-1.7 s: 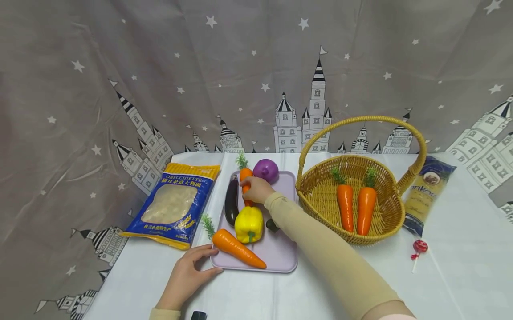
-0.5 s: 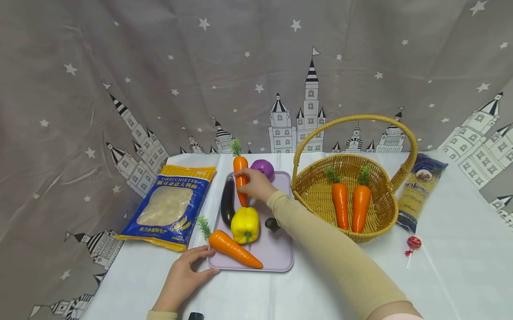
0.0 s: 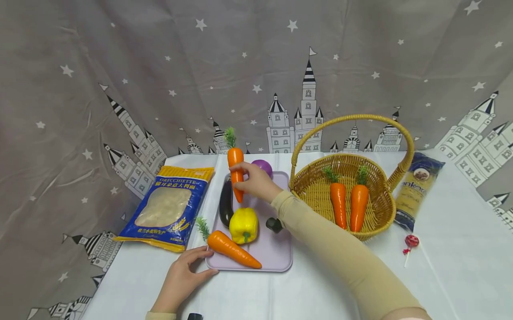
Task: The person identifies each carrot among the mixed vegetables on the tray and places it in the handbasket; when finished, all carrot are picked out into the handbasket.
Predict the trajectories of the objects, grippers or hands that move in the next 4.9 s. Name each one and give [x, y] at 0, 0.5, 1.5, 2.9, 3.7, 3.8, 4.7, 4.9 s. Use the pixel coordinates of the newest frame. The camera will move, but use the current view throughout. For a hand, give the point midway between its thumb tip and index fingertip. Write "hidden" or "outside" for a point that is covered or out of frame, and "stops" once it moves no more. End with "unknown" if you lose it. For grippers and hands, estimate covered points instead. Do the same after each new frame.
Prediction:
orange carrot with green top: [236, 172] [235, 168] [292, 162] [344, 187] [336, 192] [334, 193] [327, 195] [328, 196]
right hand: [223, 177] [222, 178] [277, 181] [327, 199] [321, 202] [319, 203] [314, 205] [315, 206]

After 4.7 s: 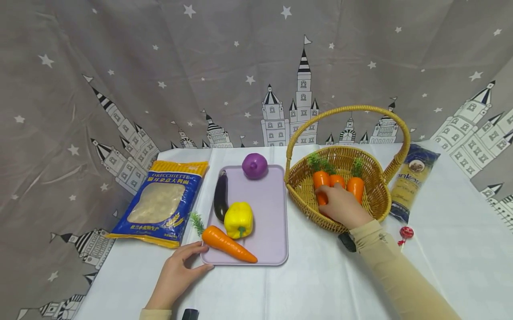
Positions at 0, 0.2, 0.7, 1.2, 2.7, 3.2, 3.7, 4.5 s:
right hand: [309, 199] [310, 199] [310, 200] [309, 199] [262, 212] [237, 230] [228, 241] [226, 250]

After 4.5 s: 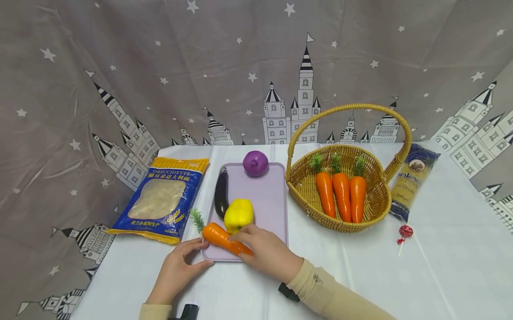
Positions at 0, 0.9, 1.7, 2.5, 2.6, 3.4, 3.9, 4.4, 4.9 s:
orange carrot with green top: [225, 241] [225, 239] [226, 238] [225, 239] [225, 238] [238, 206] [271, 188] [312, 182] [337, 179]
right hand: [226, 246] [223, 255] [223, 256] [224, 255] [224, 254] [236, 231] [267, 216] [303, 210] [324, 202]

